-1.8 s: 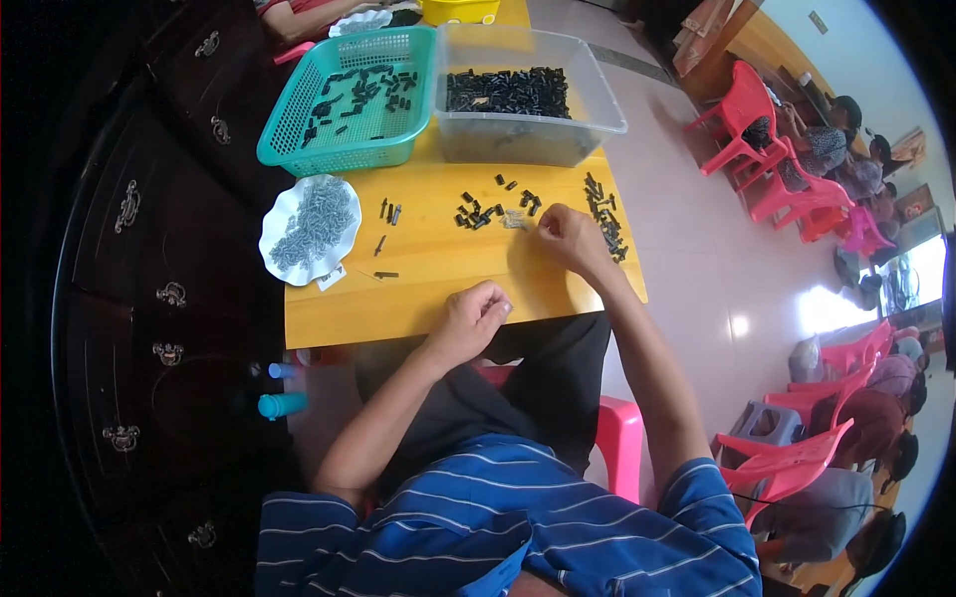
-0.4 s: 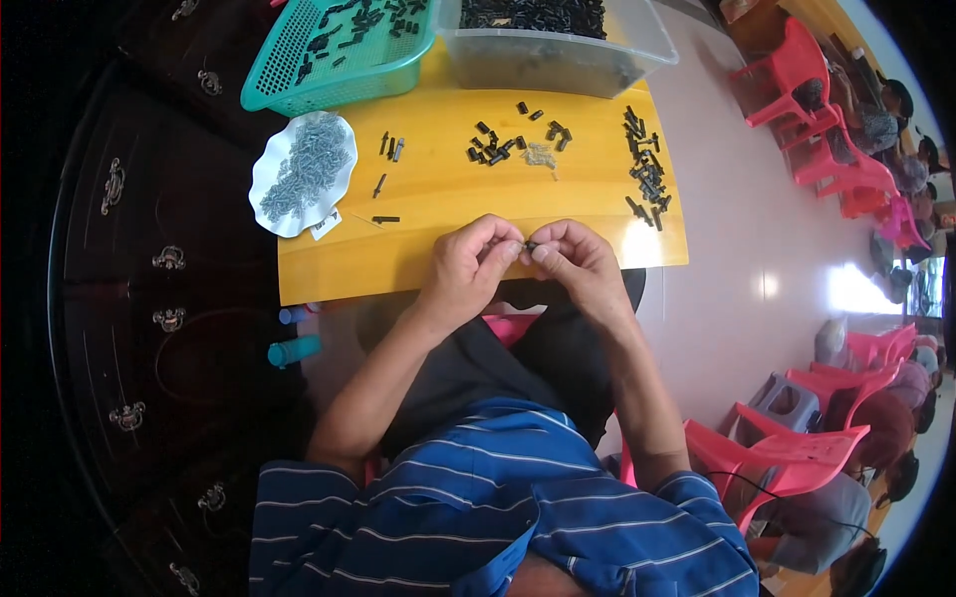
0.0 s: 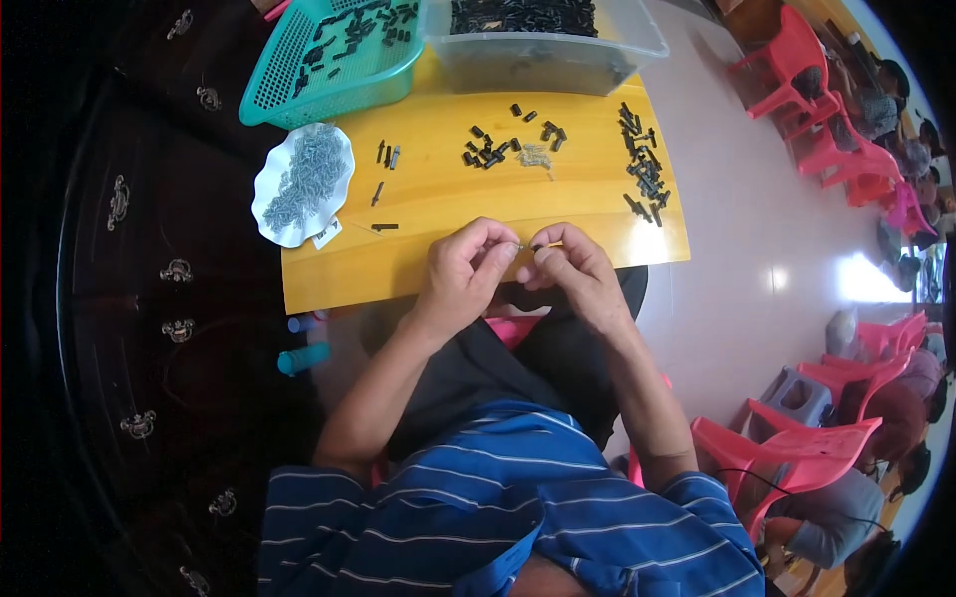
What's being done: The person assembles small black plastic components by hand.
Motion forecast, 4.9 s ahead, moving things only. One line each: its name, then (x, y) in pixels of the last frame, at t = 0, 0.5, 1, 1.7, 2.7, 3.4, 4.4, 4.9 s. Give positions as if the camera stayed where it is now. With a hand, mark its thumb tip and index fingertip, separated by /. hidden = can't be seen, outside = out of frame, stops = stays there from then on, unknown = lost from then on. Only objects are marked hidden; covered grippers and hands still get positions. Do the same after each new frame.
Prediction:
thin black plastic plunger: hidden hidden hidden hidden hidden (469, 168) (486, 213) (521, 247)
left hand: (509, 247)/(511, 245) (519, 256)/(518, 252) (516, 257)/(516, 254) (482, 201)/(481, 185) (478, 175)/(474, 168) (469, 174)/(464, 170) (478, 214)/(480, 205) (510, 248)/(514, 240)

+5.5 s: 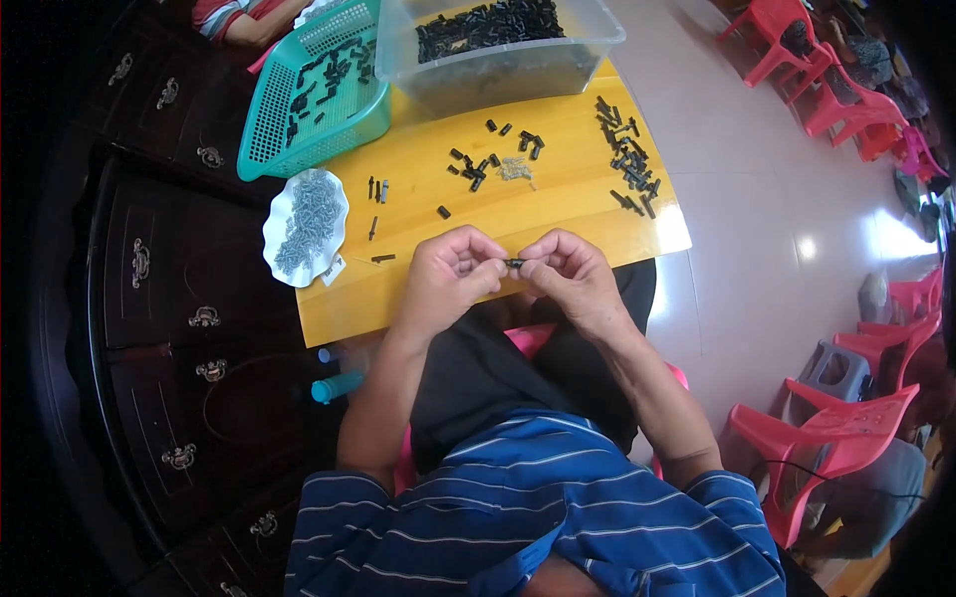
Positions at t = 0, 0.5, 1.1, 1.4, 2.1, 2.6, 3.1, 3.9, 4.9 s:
small black plastic sleeve: (444, 212) (444, 212) (444, 212) (444, 212) (444, 212) (444, 212) (506, 229) (564, 226) (549, 235)
left hand: (500, 262)/(501, 256) (502, 266)/(506, 255) (518, 274)/(515, 243) (520, 269)/(517, 243) (386, 208)/(388, 196) (430, 213)/(433, 191) (497, 236)/(497, 227) (530, 197)/(533, 185) (530, 239)/(532, 230)
right hand: (529, 265)/(528, 260) (521, 269)/(514, 265) (530, 259)/(517, 264) (536, 251)/(518, 258) (533, 256)/(518, 253) (526, 261)/(513, 258) (531, 252)/(519, 245) (566, 223)/(558, 226) (553, 237)/(541, 229)

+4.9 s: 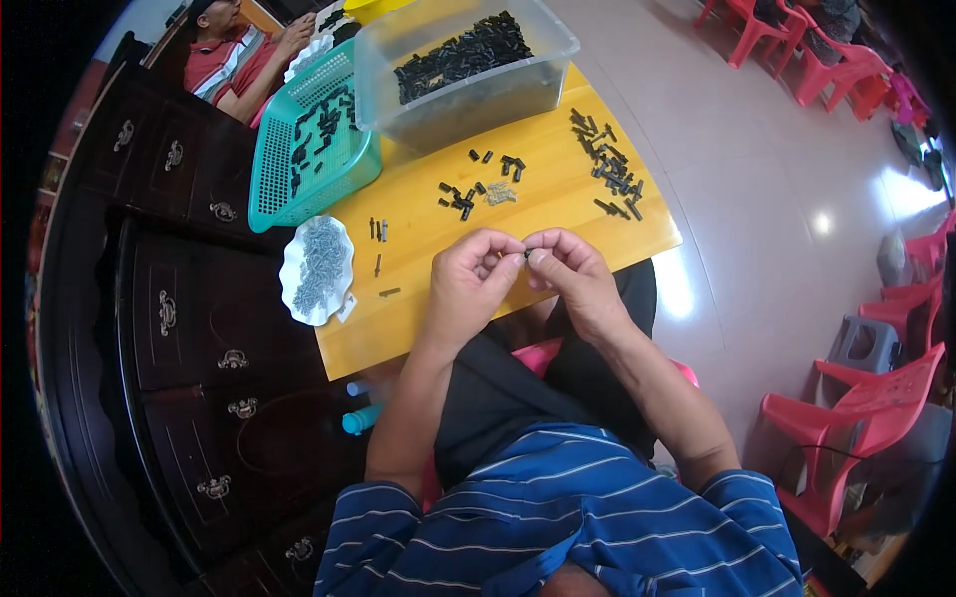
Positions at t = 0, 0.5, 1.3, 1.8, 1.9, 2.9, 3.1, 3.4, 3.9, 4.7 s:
small black plastic sleeve: (527, 254) (530, 251) (522, 257) (511, 275) (510, 280) (507, 281) (507, 280) (504, 284) (505, 287) (506, 275)
thin black plastic plunger: hidden hidden hidden hidden hidden (438, 216) (461, 248) (490, 279) (501, 286) (505, 266)
left hand: (517, 259)/(517, 251) (500, 265)/(502, 261) (491, 262)/(491, 247) (499, 278)/(500, 249) (498, 282)/(502, 255) (435, 219)/(434, 214) (452, 248)/(455, 244) (483, 282)/(485, 272) (494, 287)/(497, 284) (508, 286)/(502, 251)
right hand: (536, 254)/(526, 248) (540, 249)/(528, 243) (528, 265)/(520, 255) (517, 283)/(510, 274) (516, 286)/(509, 277) (516, 286)/(509, 282) (516, 289)/(511, 283) (515, 291)/(509, 285) (516, 292)/(511, 287) (522, 273)/(511, 274)

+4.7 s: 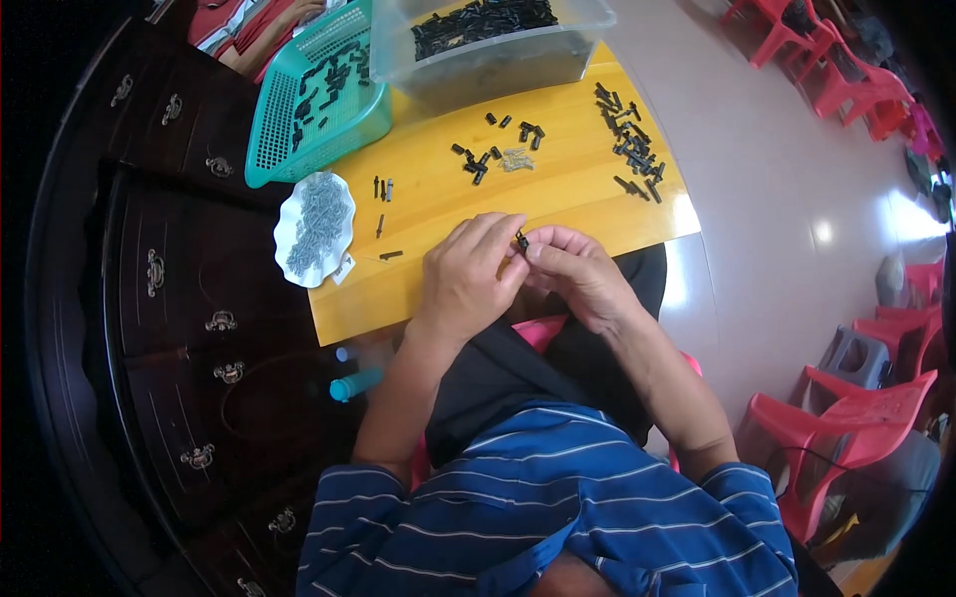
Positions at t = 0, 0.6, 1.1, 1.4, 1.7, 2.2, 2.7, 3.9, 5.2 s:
small black plastic sleeve: (523, 243) (518, 246) (495, 262) (484, 269) hidden hidden hidden hidden hidden
left hand: (521, 256)/(519, 218) (520, 251)/(519, 229) (527, 267)/(530, 240) (481, 274)/(485, 267) (366, 155)/(358, 123) (528, 181)/(531, 163) (531, 187)/(527, 180) (517, 249)/(512, 247) (491, 238)/(488, 238)
right hand: (538, 243)/(525, 244) (549, 227)/(527, 240) (538, 249)/(528, 261) (522, 260)/(520, 276) (517, 270)/(518, 273) (518, 270)/(517, 271) (519, 272)/(518, 273) (535, 251)/(532, 257) (560, 170)/(565, 164)

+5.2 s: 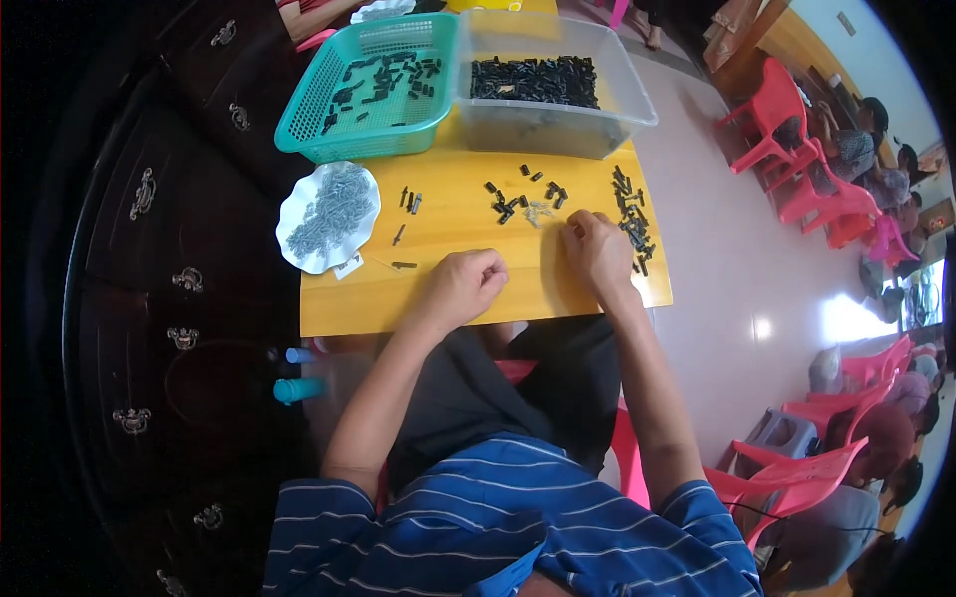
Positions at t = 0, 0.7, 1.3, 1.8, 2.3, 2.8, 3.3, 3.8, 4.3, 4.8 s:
small black plastic sleeve: hidden hidden (554, 272) hidden hidden hidden (520, 286) (523, 278) stops
thin black plastic plunger: hidden hidden hidden (487, 236) (487, 236) (487, 236) (487, 236) (497, 246) (506, 256) (523, 270)
left hand: (501, 274)/(496, 274) (504, 273)/(498, 272) (495, 262)/(493, 260) (515, 273)/(515, 272) (514, 272)/(513, 273) (511, 275)/(511, 274) (514, 287)/(516, 278) (486, 242)/(485, 230) (499, 257)/(501, 251) (510, 269)/(516, 264)
right hand: (570, 231)/(575, 227) (507, 200)/(512, 197) (560, 250)/(560, 254) (527, 275)/(521, 275) (528, 277)/(521, 279) (526, 281)/(519, 281) (529, 283)/(521, 281) (531, 280)/(525, 273) (533, 272)/(524, 271) (538, 274)/(528, 273)

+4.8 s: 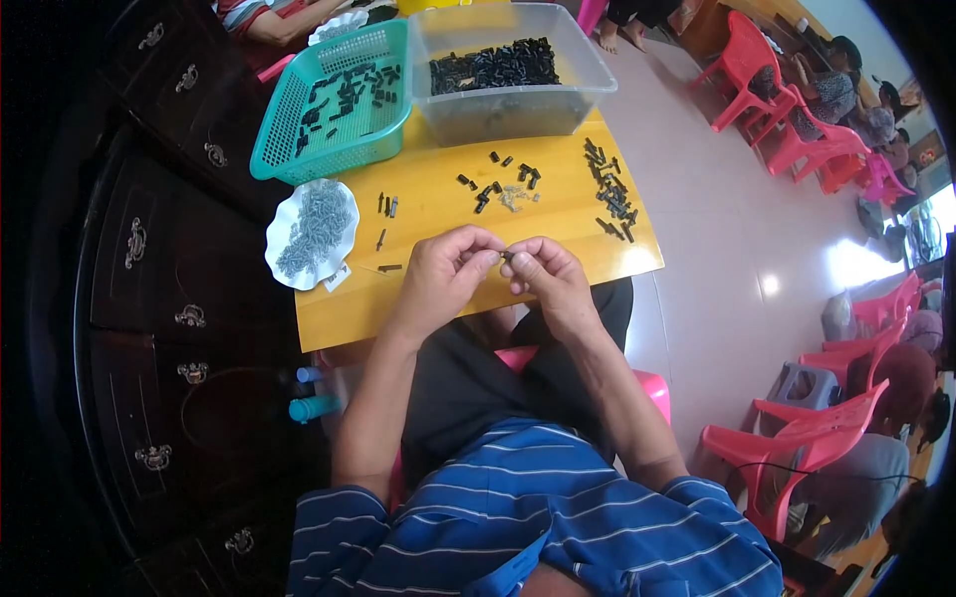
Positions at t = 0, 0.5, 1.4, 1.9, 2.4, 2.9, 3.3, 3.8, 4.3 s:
left hand: (490, 255)/(495, 249) (497, 257)/(499, 255) (494, 270)/(501, 240) (499, 268)/(498, 246) (504, 267)/(499, 249) (481, 280)/(470, 275) stops
right hand: (519, 256)/(510, 256) (515, 269)/(516, 262) (507, 270)/(500, 264) (513, 257)/(500, 260) (525, 252)/(496, 256) (496, 262)/(503, 259) (429, 119)/(431, 87) (530, 207)/(530, 200) (528, 212)/(535, 213)

